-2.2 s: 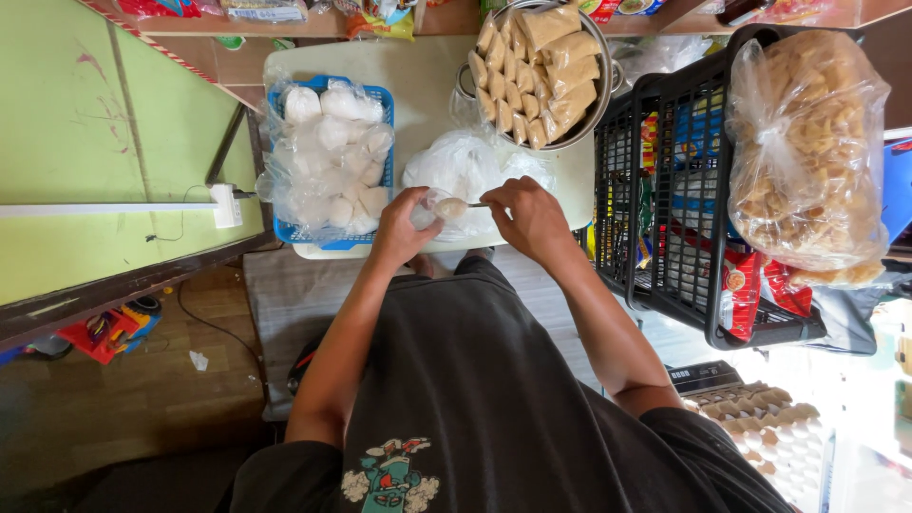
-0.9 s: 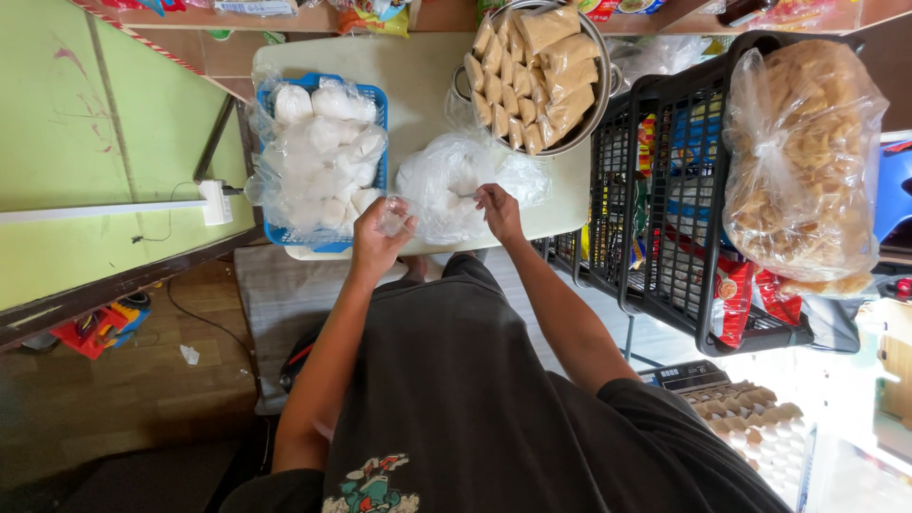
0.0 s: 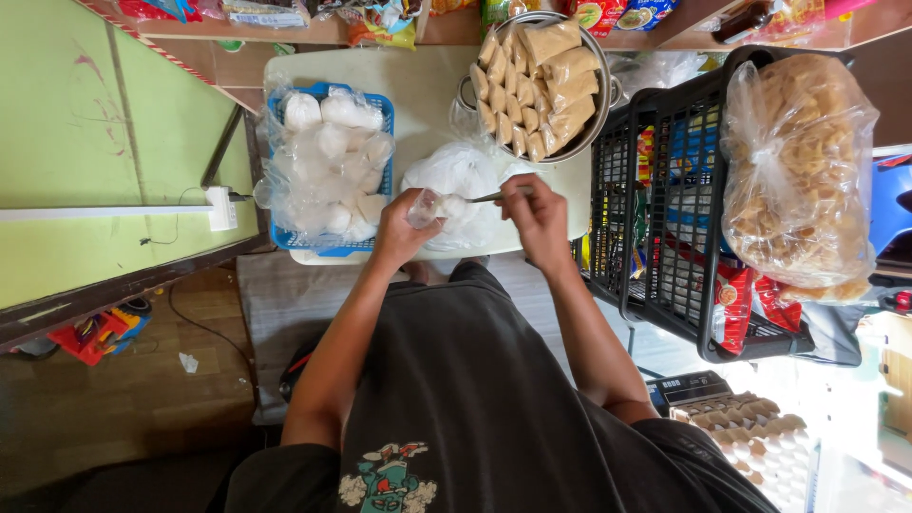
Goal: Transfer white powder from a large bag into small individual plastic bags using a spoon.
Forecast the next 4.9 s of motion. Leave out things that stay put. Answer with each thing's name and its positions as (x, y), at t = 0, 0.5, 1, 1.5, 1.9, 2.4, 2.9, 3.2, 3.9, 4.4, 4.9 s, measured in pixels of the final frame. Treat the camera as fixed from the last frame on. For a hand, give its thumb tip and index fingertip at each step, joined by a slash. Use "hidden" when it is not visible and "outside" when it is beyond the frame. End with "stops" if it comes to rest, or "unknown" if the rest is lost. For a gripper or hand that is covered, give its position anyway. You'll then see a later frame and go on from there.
metal spoon: (477, 200) (491, 181) (476, 182) (471, 179) (454, 195) (499, 189) (454, 207) (506, 176) (465, 207) (495, 192) (475, 192)
small clear plastic bag: (423, 211) (408, 213) (390, 223) (393, 223) (385, 223) (418, 211) (428, 210) (417, 212) (401, 219) (416, 215) (406, 219)
left hand: (444, 218)/(432, 197) (433, 218)/(420, 200) (415, 229)/(402, 211) (419, 229)/(406, 211) (412, 227)/(399, 211) (441, 218)/(429, 197) (452, 219)/(440, 196) (441, 218)/(430, 197) (425, 223)/(412, 206) (440, 222)/(427, 200) (430, 225)/(415, 202)
right hand: (509, 191)/(504, 192) (534, 183)/(529, 183) (488, 191)/(486, 185) (477, 184)/(474, 178) (466, 190)/(460, 190) (534, 180)/(524, 184) (476, 209)/(473, 205) (541, 182)/(532, 180) (484, 199)/(477, 200) (536, 180)/(524, 186) (521, 198)/(511, 197)

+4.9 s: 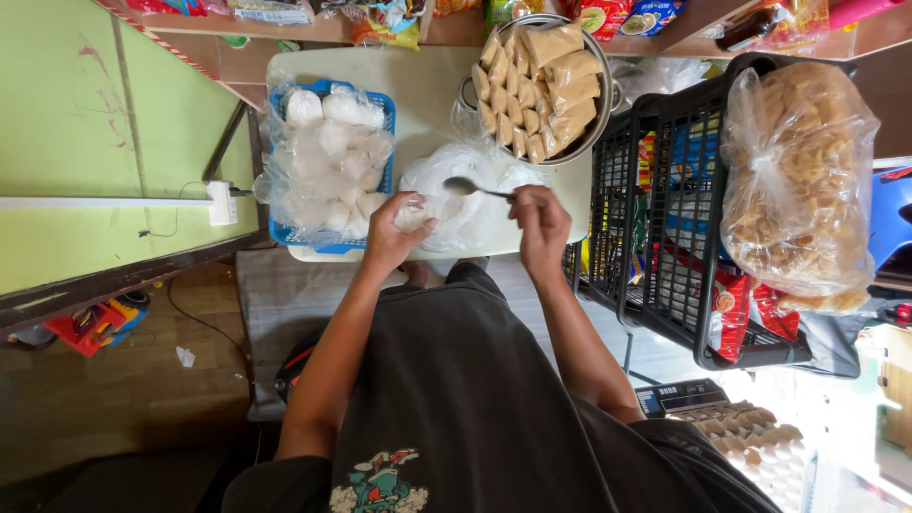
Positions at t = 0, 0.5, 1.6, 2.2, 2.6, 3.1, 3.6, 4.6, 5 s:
metal spoon: (482, 191) (474, 190) (502, 195) (478, 199) (473, 198) (491, 199) (437, 228) (495, 201) (496, 196)
small clear plastic bag: (412, 215) (402, 222) (412, 218) (415, 216) (403, 220) (409, 220) (410, 225) (348, 210) (348, 210)
left hand: (435, 222)/(422, 199) (426, 228)/(413, 208) (435, 224)/(423, 203) (438, 225)/(425, 201) (426, 228)/(413, 206) (430, 229)/(418, 206) (433, 230)/(422, 205) (333, 205)/(320, 190) (457, 203)/(430, 164)
right hand: (527, 198)/(517, 197) (486, 203)/(482, 195) (541, 190)/(529, 192) (514, 209)/(505, 209) (490, 196)/(484, 194) (524, 192)/(514, 195) (459, 235)/(454, 230) (528, 208)/(519, 205) (484, 213)/(498, 219)

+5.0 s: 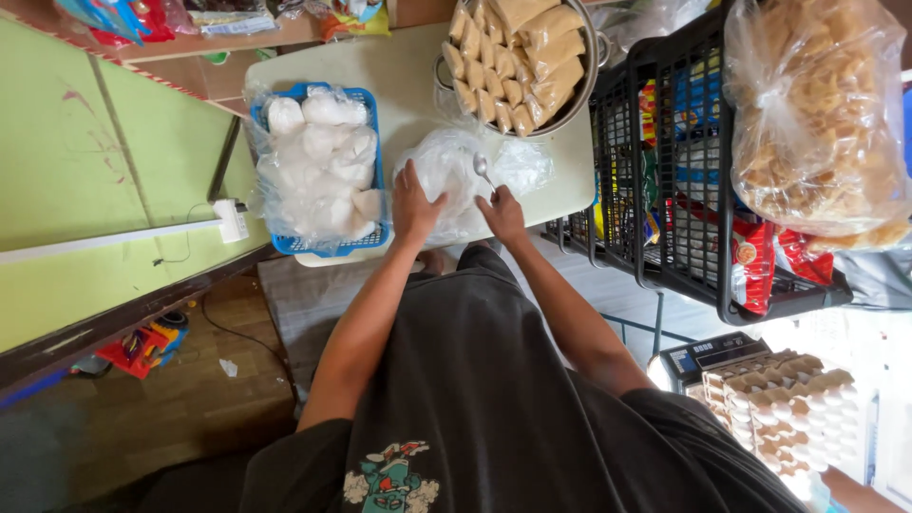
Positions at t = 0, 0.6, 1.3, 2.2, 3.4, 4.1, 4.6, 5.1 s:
metal spoon: (486, 177) (479, 164) (490, 165) (502, 180) (674, 183) (562, 140) (503, 154) (512, 152)
small clear plastic bag: hidden hidden hidden hidden (614, 166) (456, 178) (462, 190) (467, 176)
left hand: (445, 192)/(410, 158) (459, 169)/(452, 156) (407, 179)/(399, 205) (446, 169)/(441, 148) (611, 179)/(600, 173) (451, 195)/(444, 186) (457, 163)/(451, 172) (460, 166)/(461, 163)
right hand: (477, 197)/(492, 200) (476, 186)/(487, 186) (496, 185)/(502, 182) (503, 201)/(512, 198) (661, 206)/(681, 202) (536, 177)/(562, 175) (468, 192)/(496, 188) (478, 180)/(500, 181)

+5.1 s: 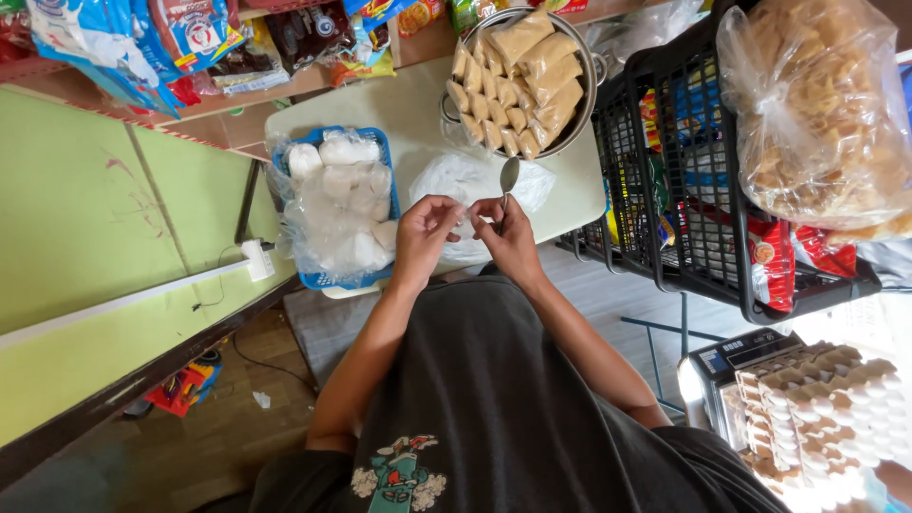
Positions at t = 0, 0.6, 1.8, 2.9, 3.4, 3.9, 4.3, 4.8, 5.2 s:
metal spoon: (506, 191) (503, 188) (480, 214) (480, 243) (498, 223) (477, 222) (488, 208) (485, 224) (498, 213)
small clear plastic bag: (465, 217) (463, 220) (459, 229) (428, 227) (434, 225) (447, 225) (443, 222) stops
left hand: (456, 208)/(458, 205) (456, 208)/(444, 206) (470, 240)/(467, 206) (441, 234)/(434, 211) (447, 228)/(440, 207) (455, 234)/(449, 208) (456, 232)/(445, 205) stops
right hand: (475, 219)/(497, 218) (476, 226)/(499, 223) (476, 248)/(481, 227) (490, 244)/(494, 243) (511, 228)/(513, 226) (487, 223)/(486, 221) (508, 220)/(506, 213) (491, 223)/(495, 223) (513, 219)/(516, 215)

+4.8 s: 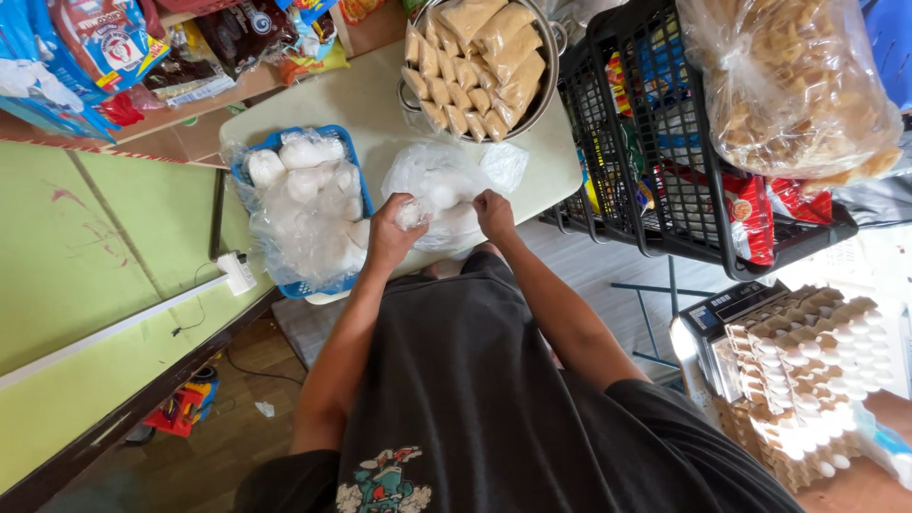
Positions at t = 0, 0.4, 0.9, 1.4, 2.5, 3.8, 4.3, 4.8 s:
metal spoon: (467, 205) (476, 193) (441, 207) (461, 221) (441, 203) (471, 185) (433, 206) (446, 198)
right hand: (473, 203)/(477, 204) (493, 198)/(495, 193) (461, 215)/(453, 208) (474, 220)/(479, 218) (455, 207)/(455, 203) (488, 187)/(491, 183) (441, 210)/(440, 205) (467, 216)/(465, 209)

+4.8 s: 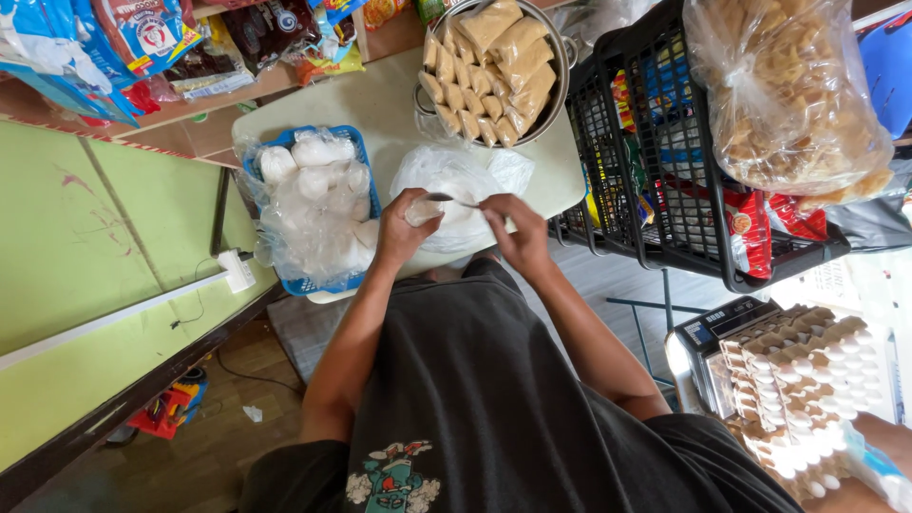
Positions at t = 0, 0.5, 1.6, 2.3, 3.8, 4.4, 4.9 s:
metal spoon: (459, 202) (479, 209) (455, 216) (474, 192) (506, 206) (623, 199) (666, 192)
small clear plastic bag: (422, 212) (413, 214) (428, 212) (394, 220) (349, 228) hidden hidden
left hand: (441, 215)/(428, 194) (433, 221)/(420, 202) (447, 218)/(437, 195) (398, 210)/(404, 199) (412, 204)/(404, 204) (541, 177)/(548, 164) (549, 171)/(548, 170)
right hand: (478, 221)/(477, 214) (500, 201)/(497, 204) (462, 227)/(459, 217) (514, 199)/(507, 195) (540, 209)/(531, 206) (661, 211)/(649, 207) (707, 197)/(695, 194)

